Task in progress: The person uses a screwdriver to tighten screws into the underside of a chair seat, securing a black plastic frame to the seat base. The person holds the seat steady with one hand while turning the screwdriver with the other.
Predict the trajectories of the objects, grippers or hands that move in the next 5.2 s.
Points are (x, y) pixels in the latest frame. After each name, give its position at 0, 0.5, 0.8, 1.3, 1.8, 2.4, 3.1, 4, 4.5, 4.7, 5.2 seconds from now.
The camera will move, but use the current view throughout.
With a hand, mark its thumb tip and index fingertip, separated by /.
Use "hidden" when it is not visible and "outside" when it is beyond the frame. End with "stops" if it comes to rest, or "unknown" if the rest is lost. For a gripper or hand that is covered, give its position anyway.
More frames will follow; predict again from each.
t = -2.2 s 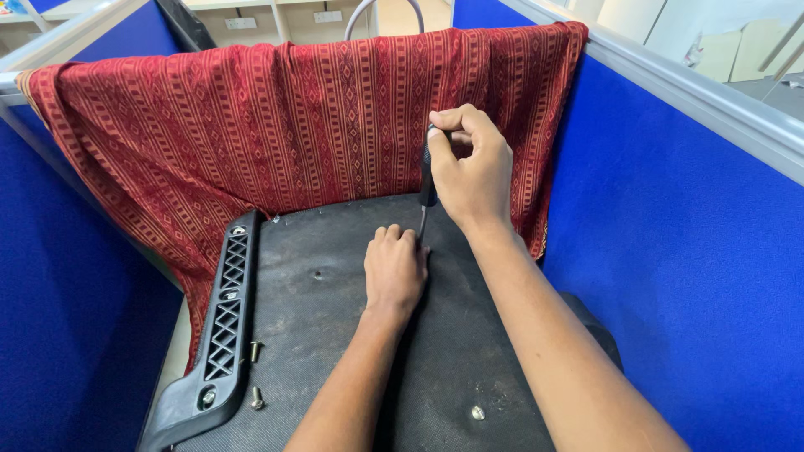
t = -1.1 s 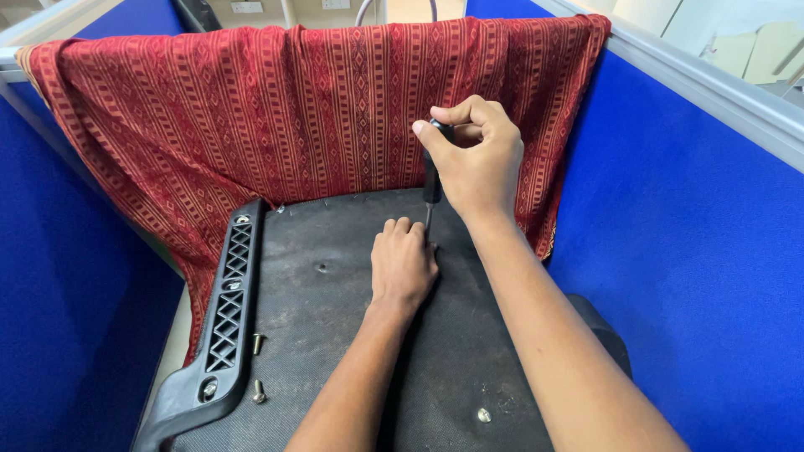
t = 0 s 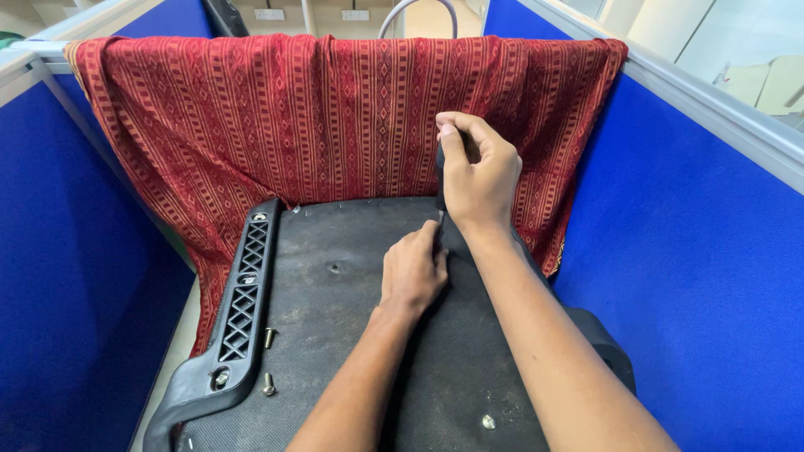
right hand: (447, 122)/(440, 113) (442, 126)/(448, 118) (465, 127)/(464, 108) (445, 126)/(454, 133) (454, 127)/(444, 118) (459, 119)/(447, 112) (430, 133)/(442, 119) (451, 127)/(468, 128) (467, 127)/(479, 124) (463, 125)/(475, 122) (468, 131)/(463, 122)

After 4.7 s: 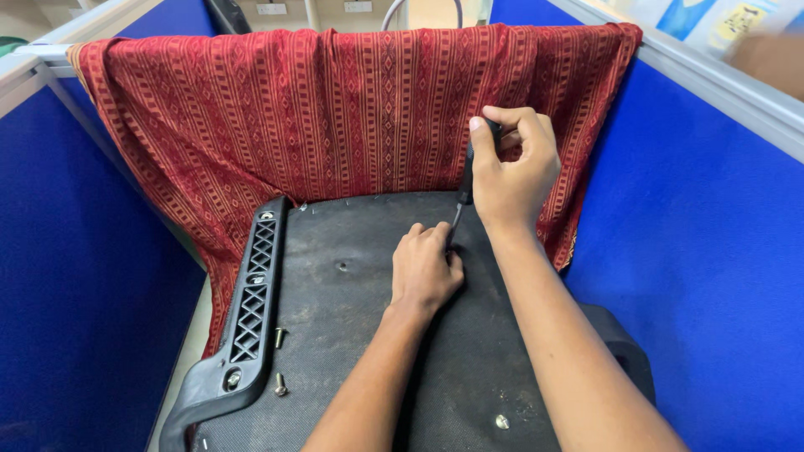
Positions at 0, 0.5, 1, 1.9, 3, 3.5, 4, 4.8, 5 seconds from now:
black-handled screwdriver: (466, 185) (459, 184) (452, 184) (450, 187) (450, 188) (450, 183) stops
left hand: (450, 253)/(447, 238) (446, 248)/(448, 219) (443, 237)/(446, 223) (445, 235)/(447, 225) (448, 250)/(440, 245) (449, 244)/(446, 216) (446, 242)/(446, 209) (445, 240)/(446, 218) (446, 240)/(447, 217)
right hand: (476, 119)/(488, 116) (481, 125)/(476, 116) (457, 118)/(462, 122) (446, 134)/(461, 136) (442, 130)/(453, 132) (458, 129)/(453, 121) (459, 129)/(456, 121) (454, 131)/(459, 119) (451, 132)/(459, 123)

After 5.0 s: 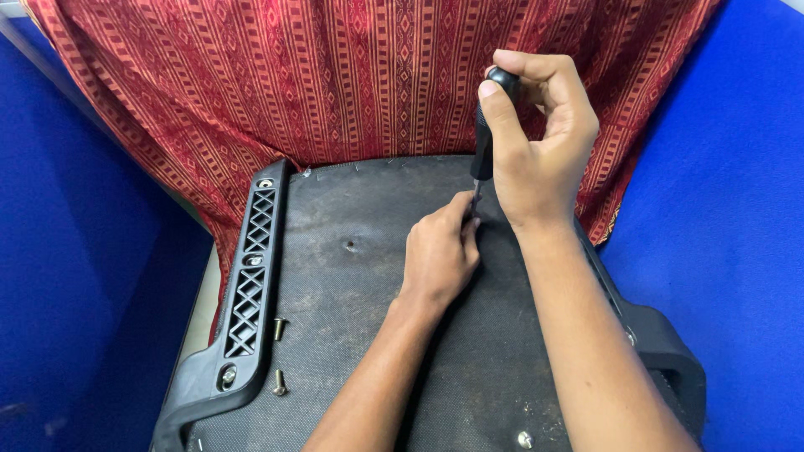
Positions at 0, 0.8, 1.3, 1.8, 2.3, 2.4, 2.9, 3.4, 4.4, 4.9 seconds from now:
left hand: (473, 220)/(475, 192) (473, 218)/(474, 196) (473, 219)/(474, 199) (473, 218)/(473, 200) (473, 219)/(473, 204) (473, 219)/(473, 204) (476, 221)/(471, 207) (471, 211)/(469, 201) (469, 229)/(472, 208) (469, 232)/(470, 209)
right hand: (487, 85)/(498, 71) (489, 85)/(502, 60) (491, 86)/(501, 68) (490, 86)/(502, 71) (472, 78)/(503, 81) (471, 81)/(498, 83) (488, 76)/(482, 59) (478, 83)/(494, 78) (512, 81)/(528, 49) (532, 79)/(519, 76)

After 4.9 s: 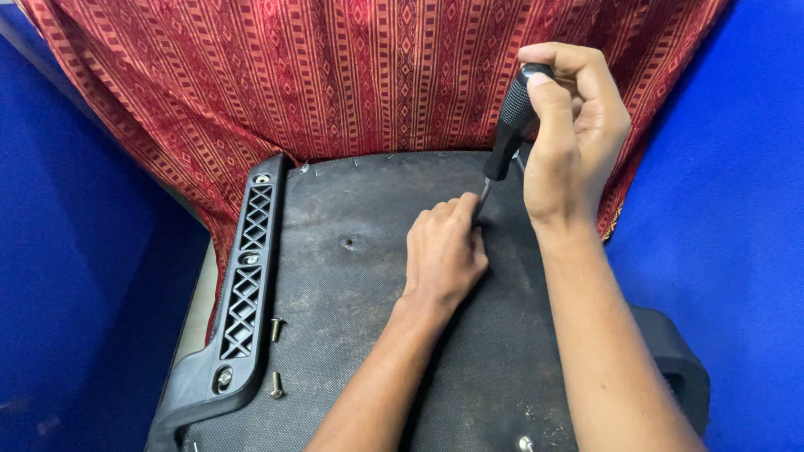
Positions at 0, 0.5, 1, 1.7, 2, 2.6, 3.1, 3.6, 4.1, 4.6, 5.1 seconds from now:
black-handled screwdriver: (505, 147) (510, 151) (497, 150) (494, 147) (494, 151) (488, 148) (497, 147) (490, 143) (496, 149) (492, 142) (499, 144)
left hand: (473, 231)/(474, 208) (484, 224)/(474, 213) (482, 213)/(472, 213) (479, 219)/(476, 198) (478, 216)/(475, 205) (475, 217)/(477, 181) (478, 214)/(481, 201) (476, 212)/(478, 192) (477, 215)/(477, 201) (471, 222)/(476, 182) (471, 224)/(479, 184)
right hand: (542, 74)/(530, 70) (546, 67)/(533, 54) (527, 74)/(515, 73) (531, 64)/(528, 68) (516, 45)/(526, 82) (501, 56)/(510, 63) (493, 98)/(526, 79) (517, 100)/(515, 71) (506, 101)/(530, 85) (517, 99)/(516, 76) (512, 89)/(528, 75)

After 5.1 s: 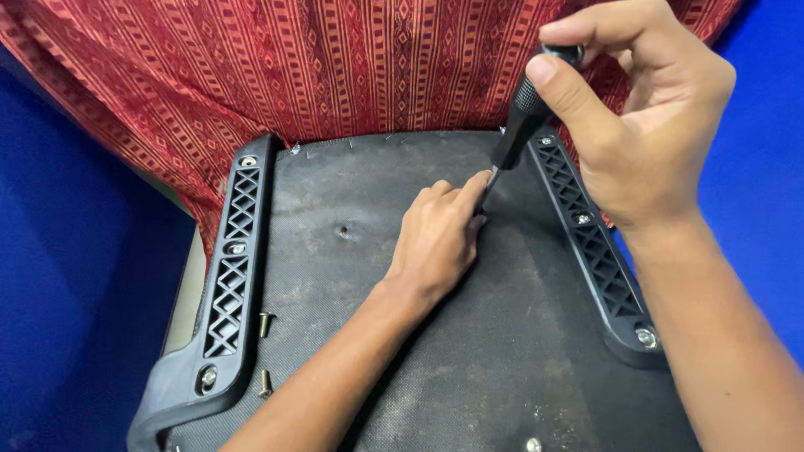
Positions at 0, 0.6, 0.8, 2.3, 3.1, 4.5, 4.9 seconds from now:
left hand: (478, 218)/(487, 173) (485, 210)/(485, 186) (483, 202)/(496, 170) (492, 199)/(486, 188) (483, 220)/(474, 208) (483, 221)/(484, 194) (485, 223)/(484, 192)
right hand: (536, 62)/(556, 44) (534, 100)/(578, 78) (541, 87)/(579, 76) (534, 69)/(570, 50) (537, 61)/(559, 44) (557, 50)/(556, 24) (538, 46)/(564, 40)

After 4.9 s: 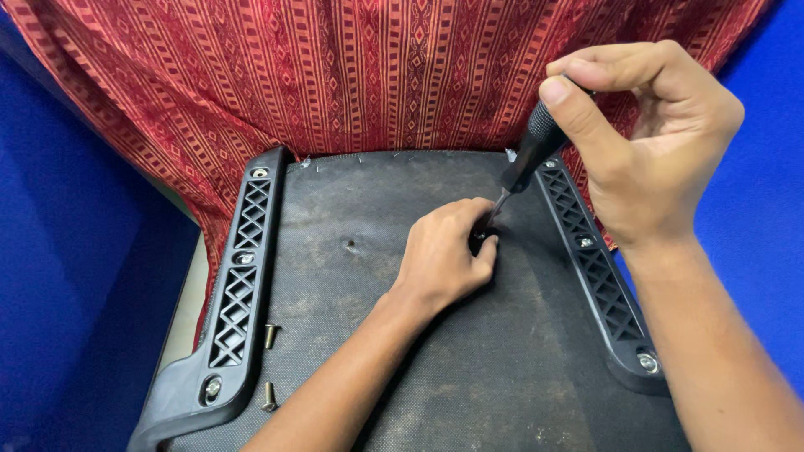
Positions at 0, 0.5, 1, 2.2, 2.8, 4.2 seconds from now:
left hand: (492, 239)/(491, 209) (495, 223)/(497, 209) (498, 226)/(494, 212) (487, 236)/(486, 225) stops
right hand: (554, 78)/(578, 74) (582, 81)/(592, 75) (563, 88)/(587, 78) (549, 97)/(589, 85) (545, 96)/(590, 86) (553, 87)/(571, 48)

